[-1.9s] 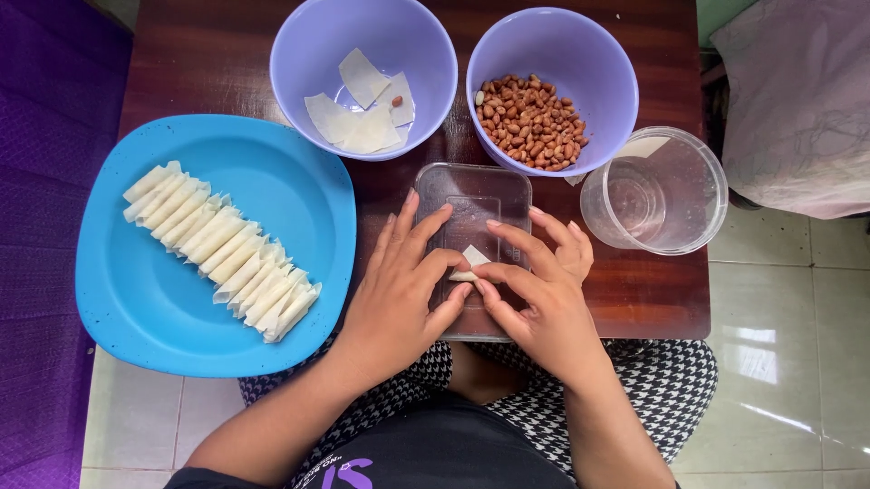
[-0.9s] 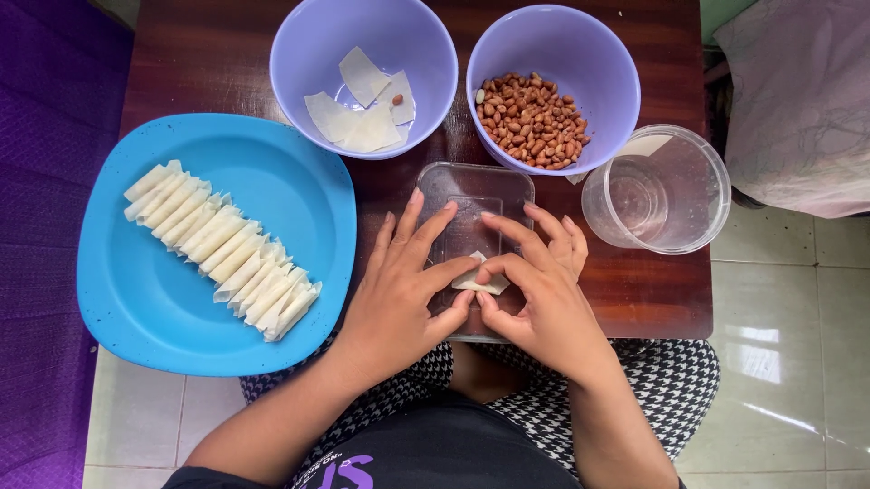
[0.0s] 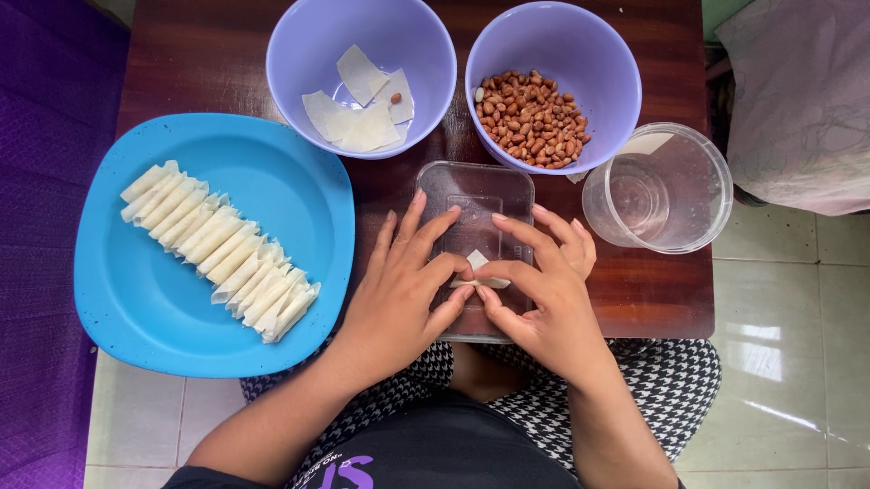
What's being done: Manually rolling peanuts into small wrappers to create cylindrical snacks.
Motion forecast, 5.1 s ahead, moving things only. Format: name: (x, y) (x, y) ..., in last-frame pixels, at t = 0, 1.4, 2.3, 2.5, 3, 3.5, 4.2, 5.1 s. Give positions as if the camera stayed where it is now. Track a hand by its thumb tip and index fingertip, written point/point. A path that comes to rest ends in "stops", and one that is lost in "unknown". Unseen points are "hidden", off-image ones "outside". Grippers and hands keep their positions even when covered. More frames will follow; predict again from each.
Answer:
left hand: (466, 293)/(463, 283) (469, 289)/(465, 268) (467, 280)/(460, 269) (467, 280)/(462, 265) (471, 275)/(472, 268) (476, 284)/(479, 273) stops
right hand: (481, 290)/(477, 277) (481, 281)/(479, 271) (480, 279)/(477, 270) (479, 276)/(477, 265) (480, 276)/(476, 263) (509, 285)/(494, 257) (620, 208)/(628, 208) (500, 279)/(475, 261)

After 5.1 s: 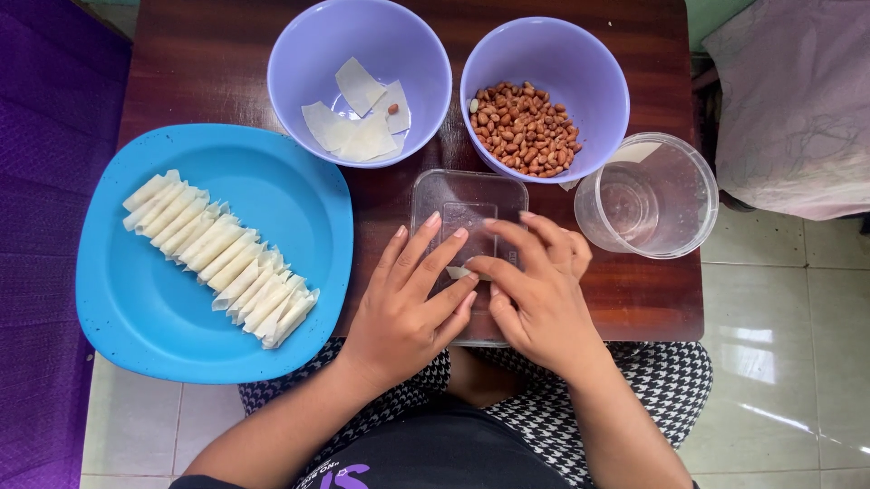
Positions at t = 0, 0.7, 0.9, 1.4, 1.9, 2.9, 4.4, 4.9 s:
small white wrapper: (468, 274) (471, 273) (472, 273) (475, 273) (476, 272) (487, 285) (443, 366) (387, 377)
left hand: (470, 292)/(472, 279) (470, 293)/(472, 280) (470, 294)/(472, 279) (463, 286)/(468, 273) (464, 279)/(460, 274) (471, 289)/(471, 278) (457, 373)/(461, 367) (405, 383)/(405, 377)
right hand: (496, 286)/(472, 268) (490, 281)/(477, 266) (479, 287)/(475, 261) (477, 283)/(475, 275) (476, 285)/(475, 265) (482, 286)/(476, 284) (460, 377)/(457, 358) (416, 384)/(398, 369)

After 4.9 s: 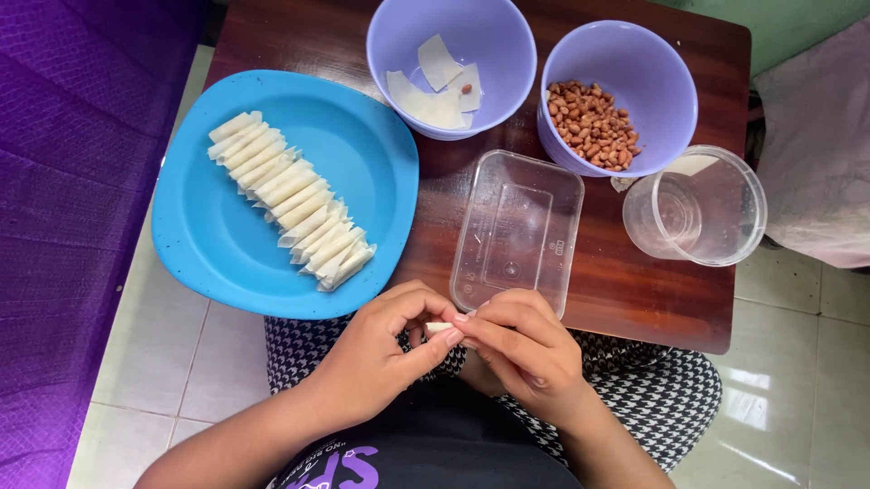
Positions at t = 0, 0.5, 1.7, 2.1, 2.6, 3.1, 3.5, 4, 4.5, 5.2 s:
small white wrapper: (444, 327) (362, 326) (312, 241) (313, 242) (315, 241) (315, 241) (311, 219) hidden hidden hidden
left hand: (460, 336)/(459, 331) (369, 337)/(374, 313) (304, 252)/(310, 239) (306, 253)/(313, 241) (319, 259)/(315, 242) (316, 258)/(316, 242) (297, 241)/(295, 222) (406, 100)/(412, 76) (417, 79)/(412, 85) (380, 39)/(417, 58)
right hand: (472, 337)/(459, 319) (382, 334)/(368, 316) (315, 237)/(315, 238) (317, 241)/(314, 241) (317, 237)/(314, 237) (319, 239)/(314, 238) (355, 218)/(351, 219) (466, 104)/(451, 87) (425, 106)/(439, 112) (467, 76)/(445, 45)

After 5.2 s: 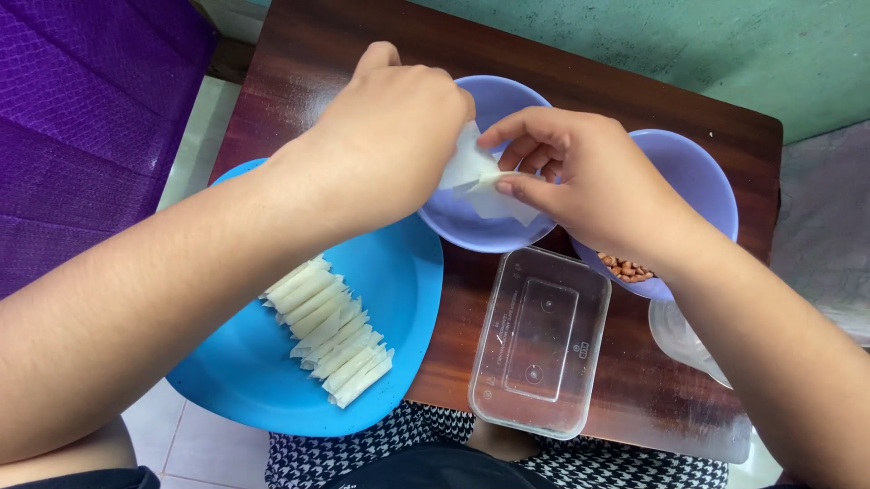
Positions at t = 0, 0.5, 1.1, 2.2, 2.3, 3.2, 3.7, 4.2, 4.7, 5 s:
small white wrapper: (465, 160) (481, 176) (492, 154) (501, 142) (504, 138) (559, 393) (592, 437) (551, 376) (542, 362) (573, 390)
small white wrapper: (507, 198) (520, 190) (516, 184) (541, 182) (535, 178) (468, 183) stops
left hand: (406, 134)/(444, 153) (465, 145)/(480, 140) (493, 160)/(518, 148) (508, 137)/(501, 186) (509, 131)/(507, 181) (583, 412)/(600, 391) (562, 442)/(565, 428) (532, 391)/(537, 356) (526, 391)/(530, 344) (563, 453)/(570, 396)
right hand: (501, 187)/(479, 153) (516, 180)/(492, 138) (517, 183)/(505, 131) (544, 180)/(541, 129) (536, 176)/(533, 127) (575, 380)/(586, 328) (598, 415)/(598, 409) (563, 376)/(570, 354) (547, 376)/(537, 352) (610, 397)/(609, 373)

